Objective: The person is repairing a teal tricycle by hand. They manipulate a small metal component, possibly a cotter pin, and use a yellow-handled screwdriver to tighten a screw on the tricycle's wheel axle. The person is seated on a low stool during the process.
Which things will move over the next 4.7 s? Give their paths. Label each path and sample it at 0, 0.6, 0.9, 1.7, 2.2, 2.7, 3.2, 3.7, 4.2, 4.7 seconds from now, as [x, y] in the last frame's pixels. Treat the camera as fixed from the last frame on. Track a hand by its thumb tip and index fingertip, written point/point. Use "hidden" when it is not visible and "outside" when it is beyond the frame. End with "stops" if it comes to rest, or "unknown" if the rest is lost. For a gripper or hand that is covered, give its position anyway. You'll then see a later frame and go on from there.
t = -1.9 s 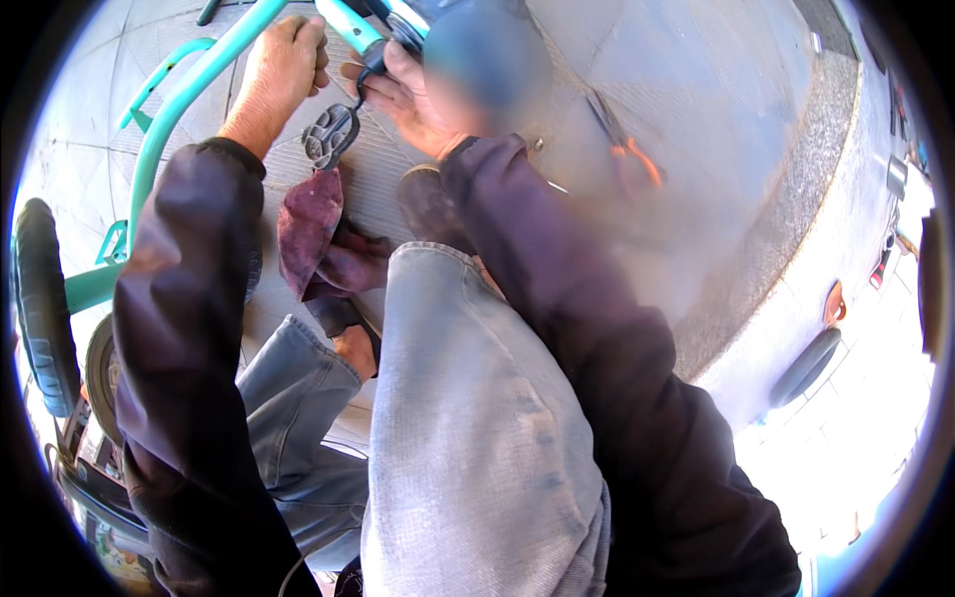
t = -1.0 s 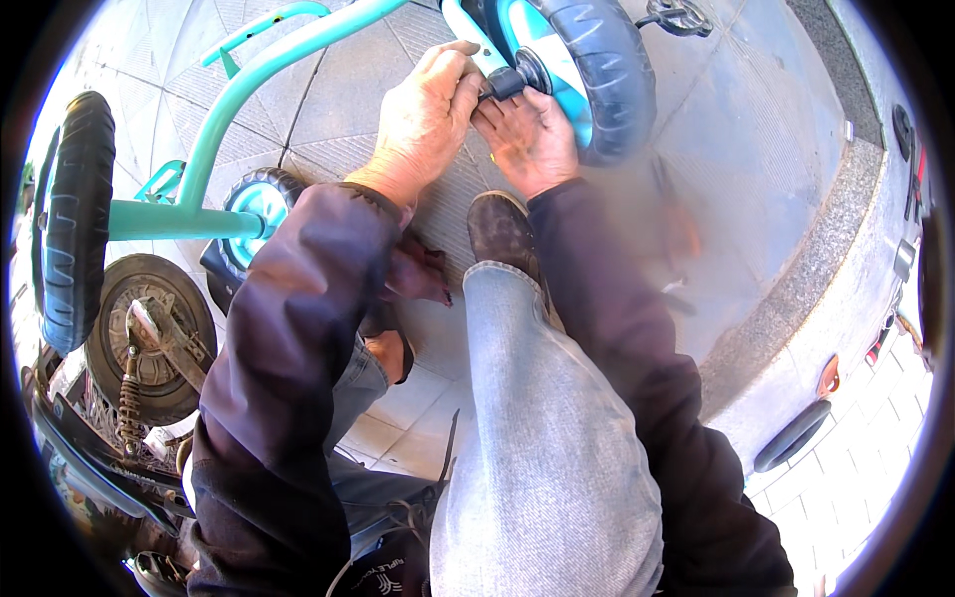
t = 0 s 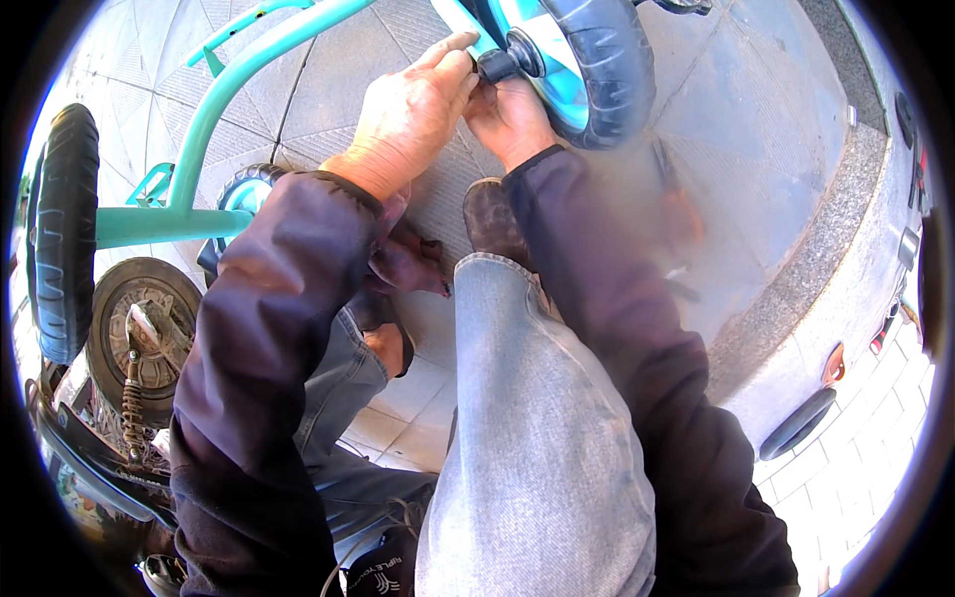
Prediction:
small silver bolt: hidden [489, 113] [517, 151] hidden hidden hidden outside [153, 561] [165, 586] hidden
left hand: [470, 81]/[466, 69] [401, 23]/[413, 36] [363, 36]/[403, 58] unknown
right hand: [486, 52]/[477, 48] [500, 113]/[487, 116] [543, 157]/[531, 148] unknown

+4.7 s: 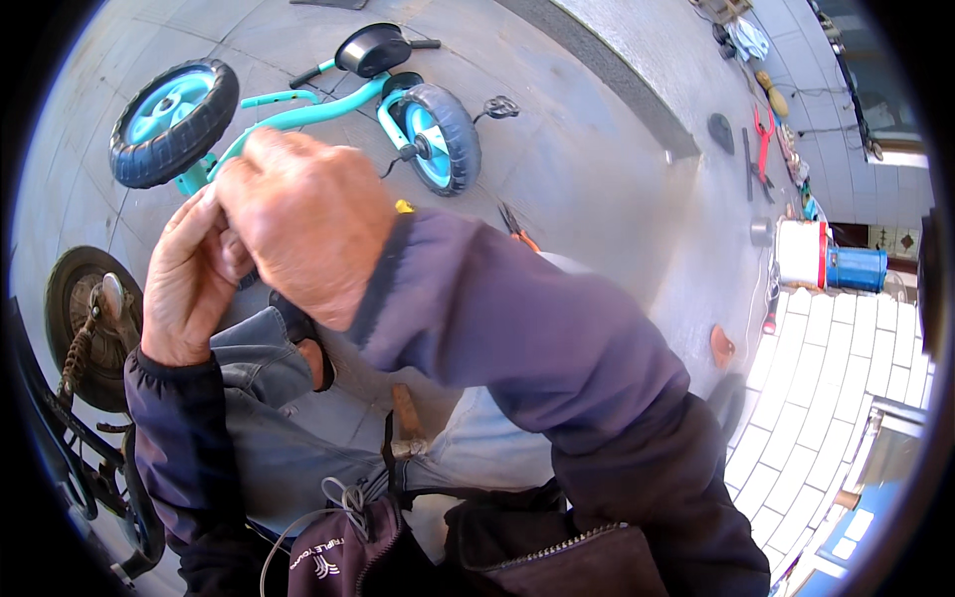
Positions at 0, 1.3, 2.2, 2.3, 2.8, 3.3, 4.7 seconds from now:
left hand: [207, 189]/[234, 182] [208, 195]/[232, 192] [233, 186]/[255, 185] [231, 184]/[254, 183] [236, 191]/[249, 212] [235, 188]/[252, 189] [219, 190]/[249, 180]
right hand: [248, 230]/[247, 199] [246, 225]/[256, 212] [258, 196]/[275, 199] [255, 194]/[275, 197] [258, 208]/[263, 197] [259, 197]/[281, 208] [264, 196]/[277, 209]

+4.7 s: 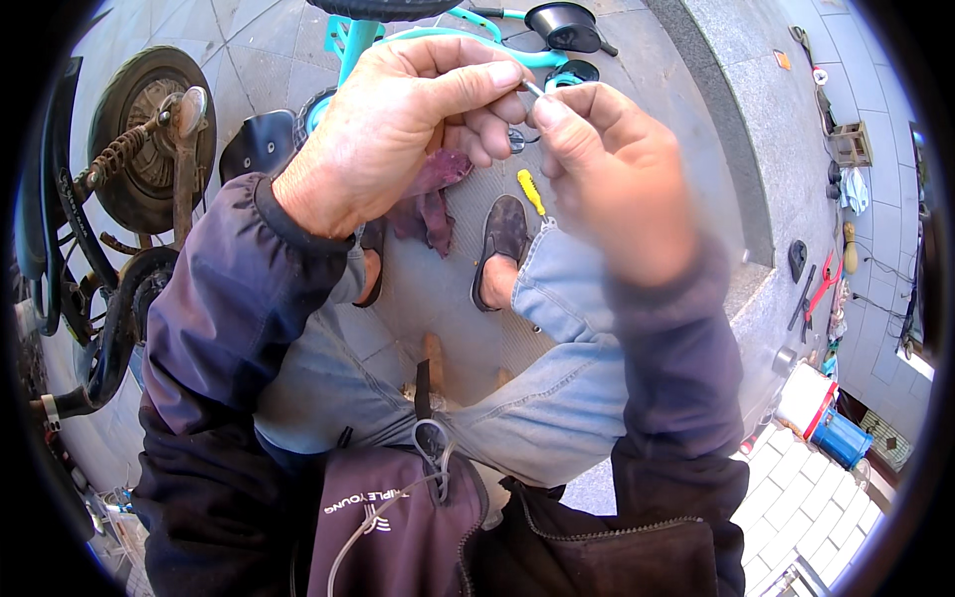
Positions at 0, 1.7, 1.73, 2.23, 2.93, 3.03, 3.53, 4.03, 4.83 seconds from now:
small metal nut: [522, 81] [519, 72] [519, 73] [523, 66] [528, 57] [526, 58] hidden hidden hidden
left hand: [500, 62]/[526, 76] [504, 57]/[519, 69] [505, 58]/[519, 71] [516, 65]/[523, 86] [497, 31]/[523, 71] [475, 28]/[502, 88] [509, 65]/[507, 99] [520, 67]/[522, 93] [526, 47]/[513, 106]
right hand: [550, 104]/[538, 122] [540, 103]/[546, 103] [541, 102]/[547, 102] [550, 92]/[535, 122] [548, 104]/[543, 111] [547, 104]/[540, 114] [528, 115]/[538, 125] [553, 95]/[528, 139] [536, 103]/[516, 126]

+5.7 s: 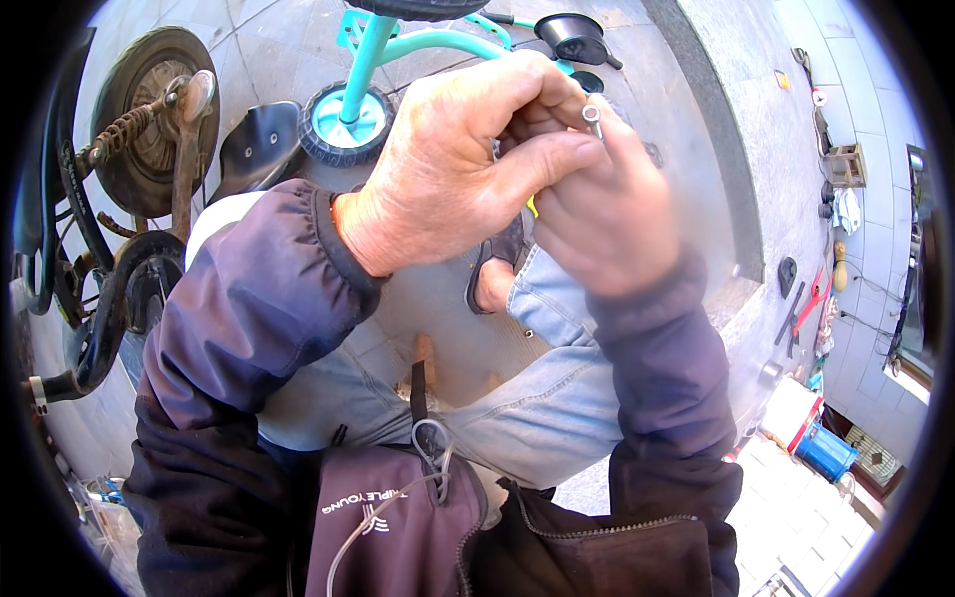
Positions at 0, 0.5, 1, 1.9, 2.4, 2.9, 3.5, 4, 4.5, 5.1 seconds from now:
small silver bolt: [597, 130] hidden hidden [536, 105] [527, 114] [550, 117] [552, 119] [548, 125] [540, 116] [538, 122]
small metal nut: [591, 112] [569, 104] hidden hidden hidden hidden hidden hidden hidden hidden
left hand: [581, 149]/[577, 120] [560, 123]/[556, 112] [525, 36]/[526, 79] [531, 61]/[518, 100] [532, 74]/[497, 130] [545, 89]/[540, 116] [542, 85]/[543, 113] [560, 93]/[549, 124] [542, 90]/[531, 128] [533, 85]/[524, 123]
right hand: [584, 104]/[559, 153] [593, 109]/[566, 125] [562, 106]/[565, 106] [551, 117]/[559, 116] [535, 136]/[546, 131] [563, 118]/[546, 162] [536, 139]/[554, 127] [558, 131]/[545, 156] [544, 130]/[557, 125] [531, 140]/[545, 127]

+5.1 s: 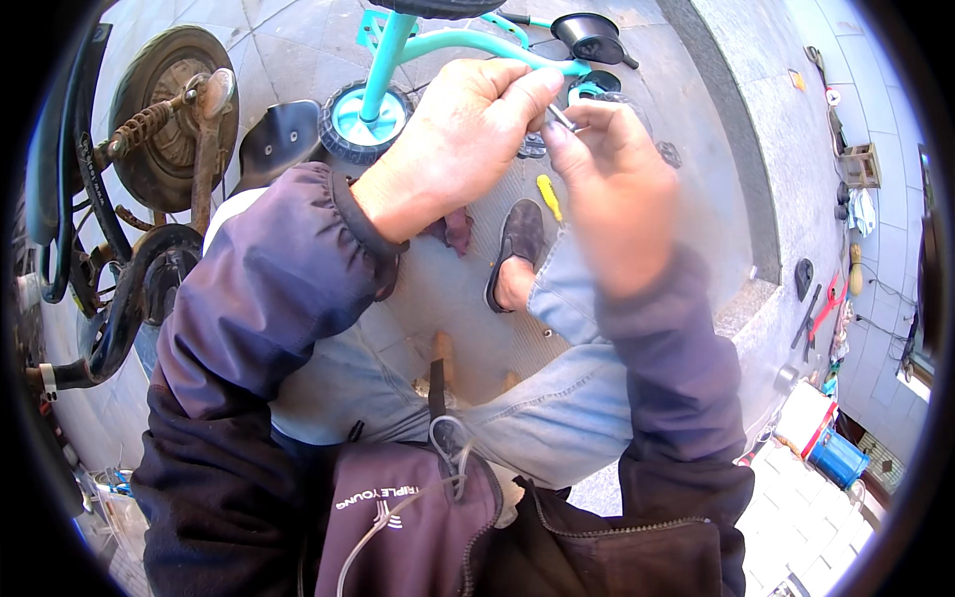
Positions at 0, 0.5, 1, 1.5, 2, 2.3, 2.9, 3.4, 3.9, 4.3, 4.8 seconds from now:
small silver bolt: [561, 116] [573, 115] [577, 121] [571, 112] [566, 113] [575, 123] [567, 111] [578, 122] [567, 105] [548, 100] [572, 94]
left hand: [555, 81]/[547, 118] [571, 91]/[550, 126] [572, 96]/[551, 132] [569, 93]/[552, 127] [565, 93]/[547, 129] [569, 94]/[549, 132] [564, 94]/[554, 124] [573, 94]/[565, 119] [538, 90]/[548, 98] [529, 80]/[539, 90] [533, 63]/[551, 78]
right hand: [555, 133]/[568, 121] [576, 119]/[562, 157] [598, 114]/[579, 160] [577, 116]/[564, 150] [573, 124]/[565, 141] [588, 110]/[574, 135] [569, 129]/[570, 126] [590, 120]/[566, 148] [572, 124]/[570, 126] [560, 114]/[560, 118] [593, 94]/[562, 141]

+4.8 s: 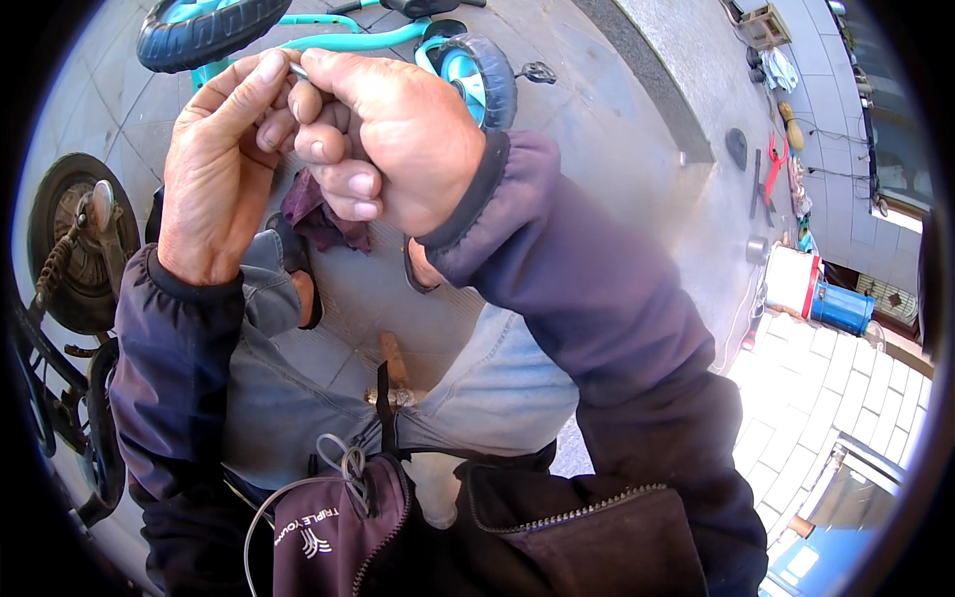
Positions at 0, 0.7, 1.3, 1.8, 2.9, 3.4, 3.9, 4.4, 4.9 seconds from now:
small silver bolt: [297, 70] hidden hidden [303, 72] [307, 75] hidden hidden hidden [334, 65]
left hand: [266, 62]/[299, 62] [265, 57]/[300, 51] [275, 62]/[308, 59] [269, 61]/[303, 57] [272, 62]/[307, 55] [272, 63]/[305, 59] [284, 63]/[313, 61] [292, 64]/[319, 55] [304, 68]/[332, 52]
right hand: [327, 55]/[303, 121] [301, 63]/[301, 116] [303, 82]/[314, 101] [313, 77]/[323, 91] [318, 71]/[314, 95] [315, 71]/[313, 90] [328, 64]/[315, 92] [341, 60]/[324, 83] [358, 49]/[320, 70]

